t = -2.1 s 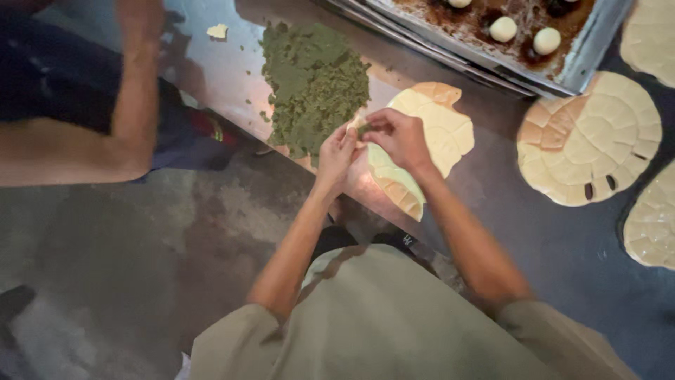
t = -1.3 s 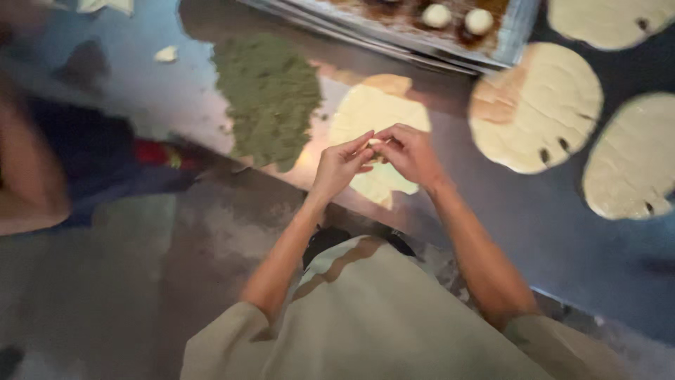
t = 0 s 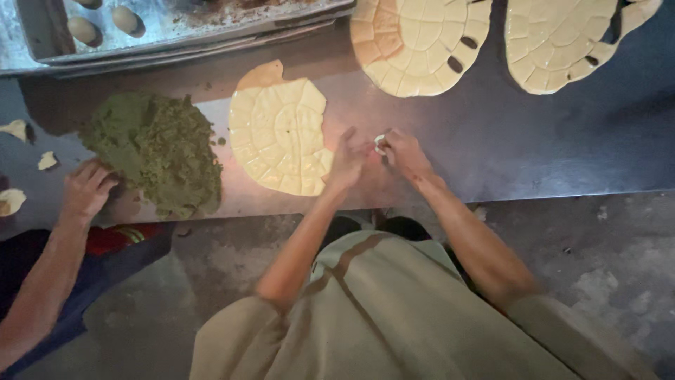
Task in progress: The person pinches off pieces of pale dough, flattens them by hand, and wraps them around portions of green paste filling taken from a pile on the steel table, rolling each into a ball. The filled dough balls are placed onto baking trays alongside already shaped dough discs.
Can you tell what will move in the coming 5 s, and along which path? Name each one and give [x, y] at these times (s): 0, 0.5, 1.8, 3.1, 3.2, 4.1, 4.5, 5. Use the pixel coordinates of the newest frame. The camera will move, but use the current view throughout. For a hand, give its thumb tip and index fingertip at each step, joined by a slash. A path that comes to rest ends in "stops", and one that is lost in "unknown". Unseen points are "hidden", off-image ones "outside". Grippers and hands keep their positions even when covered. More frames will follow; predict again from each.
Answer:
pale dough piece: [381, 145] [394, 135] hidden hidden hidden hidden hidden hidden
pale dough piece: hidden hidden hidden [478, 106] [482, 107] [405, 140] [299, 164] [227, 202]
left hand: [366, 154]/[358, 129] [292, 192]/[291, 182] [205, 252]/[208, 244] [311, 140]/[305, 122] [319, 144]/[317, 133] [383, 139]/[413, 144] [290, 168]/[294, 155] [222, 206]/[227, 194]
right hand: [387, 146]/[383, 139] [402, 136]/[394, 125] unknown

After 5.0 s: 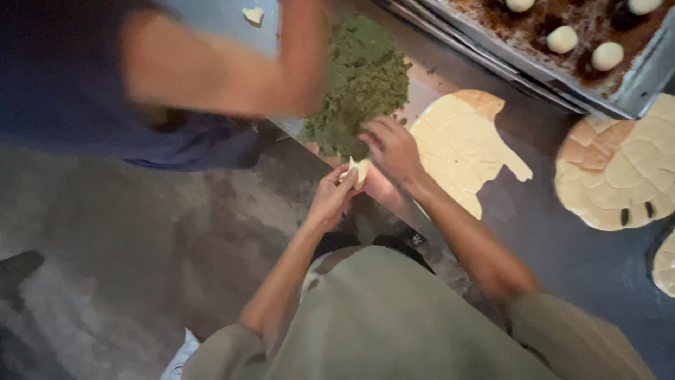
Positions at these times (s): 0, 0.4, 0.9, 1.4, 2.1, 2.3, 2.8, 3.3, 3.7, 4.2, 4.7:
pale dough piece: [358, 171] [342, 163] [341, 177] [338, 191] [480, 158] [515, 184] [555, 242] [512, 237] [502, 246] [506, 239] [501, 233]
green paste portion: hidden hidden [421, 109] [409, 126] [482, 165] [516, 187] [557, 244] hidden hidden hidden hidden
left hand: [355, 173]/[360, 164] [337, 162]/[338, 152] [339, 165]/[349, 161] [331, 170]/[341, 177] [467, 154]/[476, 148] [510, 178]/[526, 169] [551, 247]/[559, 229] [505, 241]/[510, 229] [499, 244]/[516, 234] [500, 241]/[520, 233] [504, 241]/[516, 232]
right hand: [366, 138]/[367, 125] [371, 122]/[367, 110] [413, 121]/[417, 107] [417, 127]/[414, 116] [498, 180]/[506, 168] [523, 200]/[539, 187] [560, 253]/[567, 233] [520, 248]/[526, 241] [507, 246]/[512, 240] [511, 248]/[514, 242] [505, 241]/[510, 235]

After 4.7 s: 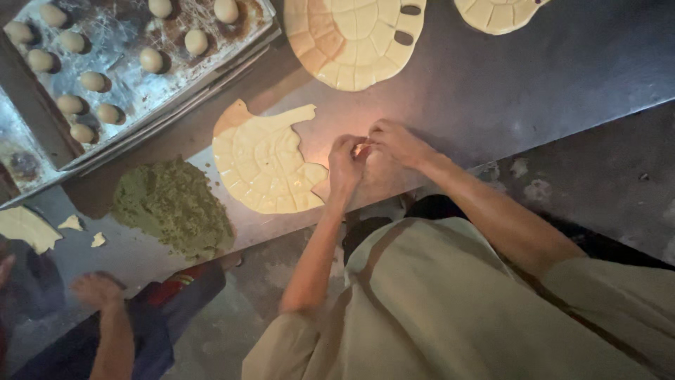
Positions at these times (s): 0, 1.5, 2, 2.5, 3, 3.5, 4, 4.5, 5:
pale dough piece: [365, 147] [400, 118] [408, 110] [398, 113] [388, 123] [392, 125] [392, 142] [391, 139] [377, 131]
left hand: [369, 150]/[365, 137] [284, 220]/[283, 211] [264, 224]/[264, 214] [297, 225]/[294, 217] [306, 247]/[303, 238] [270, 223]/[271, 213] [305, 226]/[304, 218] [274, 240]/[275, 232] [269, 206]/[271, 198]
right hand: [375, 146]/[373, 139] [403, 117]/[402, 110] [413, 108]/[406, 103] [402, 114]/[399, 111] [397, 124]/[388, 121] [374, 94]/[367, 71] [392, 158]/[387, 138] [374, 141]/[372, 134] [367, 125]/[368, 116]

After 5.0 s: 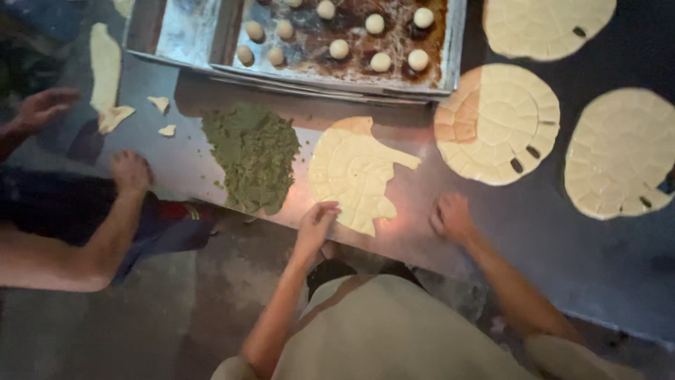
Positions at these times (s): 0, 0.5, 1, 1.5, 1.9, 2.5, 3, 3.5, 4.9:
pale dough piece: [451, 218] [447, 204] hidden hidden hidden hidden hidden hidden hidden
pale dough piece: hidden hidden hidden hidden [375, 213] [491, 208] [318, 235] [288, 240] [370, 165]
left hand: [330, 212]/[334, 207] [340, 243]/[342, 237] [276, 243]/[279, 236] [299, 222]/[304, 217] [362, 209]/[365, 202] [391, 212]/[404, 214] [305, 221]/[319, 223] [286, 222]/[293, 239] [357, 174]/[354, 152]
right hand: [441, 208]/[446, 202] [440, 207]/[441, 190] outside [417, 162]/[421, 160] [375, 212]/[390, 206] [488, 224]/[490, 210] [321, 178]/[320, 166] [306, 143]/[307, 133] [373, 175]/[371, 156]

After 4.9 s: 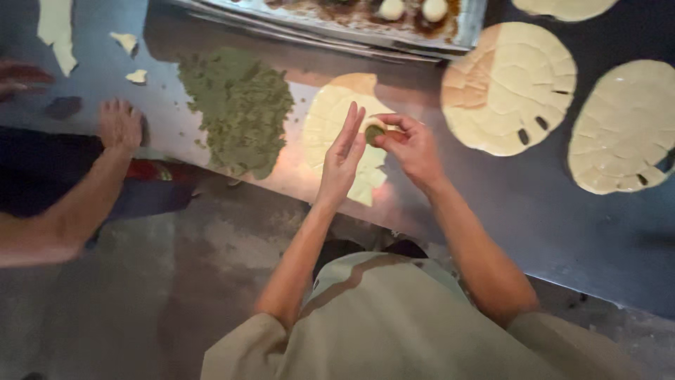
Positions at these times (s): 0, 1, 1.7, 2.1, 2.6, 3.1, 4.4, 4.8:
pale dough piece: [373, 128] [420, 190] [437, 185] [464, 187] [476, 208] hidden hidden outside
green paste portion: [373, 134] [421, 189] hidden hidden hidden hidden hidden hidden
left hand: [359, 137]/[356, 112] [410, 195]/[415, 182] [394, 189]/[394, 168] [342, 207]/[344, 199] [320, 206]/[324, 199] [328, 219]/[332, 212] [295, 194]/[300, 191] [268, 237]/[273, 233]
right hand: [377, 138]/[375, 117] [425, 189]/[427, 183] [442, 187]/[443, 180] [470, 191]/[466, 186] [494, 201]/[488, 191] [456, 188]/[459, 182] [440, 127]/[442, 112] outside

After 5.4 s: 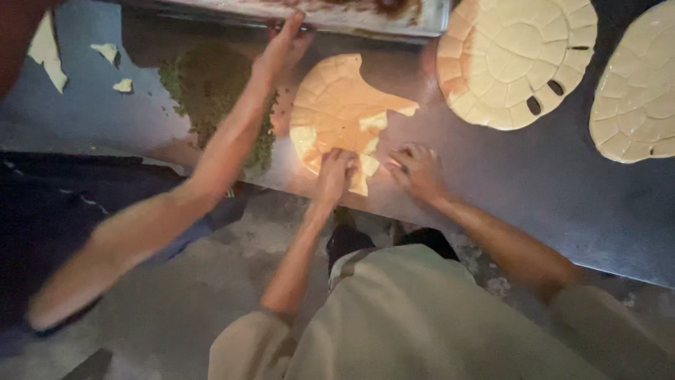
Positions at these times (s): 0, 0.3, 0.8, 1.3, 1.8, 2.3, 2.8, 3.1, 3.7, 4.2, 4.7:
pale dough piece: hidden hidden [357, 161] [425, 204] [397, 153] [271, 178] [242, 164] [237, 166] [244, 167] [233, 177] [273, 130]
green paste portion: hidden hidden hidden hidden hidden hidden hidden hidden [292, 113] [298, 111] [302, 123]
left hand: [353, 165]/[354, 155] [327, 163]/[328, 155] [331, 174]/[334, 159] [344, 165]/[338, 154] [388, 149]/[409, 139] [268, 179]/[270, 160] [245, 167]/[239, 151] [234, 168]/[229, 152] [225, 160]/[235, 150] [207, 158]/[230, 164] [266, 133]/[273, 123]
right hand: [391, 169]/[389, 155] [355, 160]/[363, 153] [336, 177]/[353, 170] [428, 204]/[420, 199] [407, 148]/[406, 141] [245, 103]/[246, 89] [249, 98]/[236, 83] [256, 86]/[255, 76] [297, 106]/[295, 103] [301, 100]/[302, 98] [309, 119]/[306, 113]

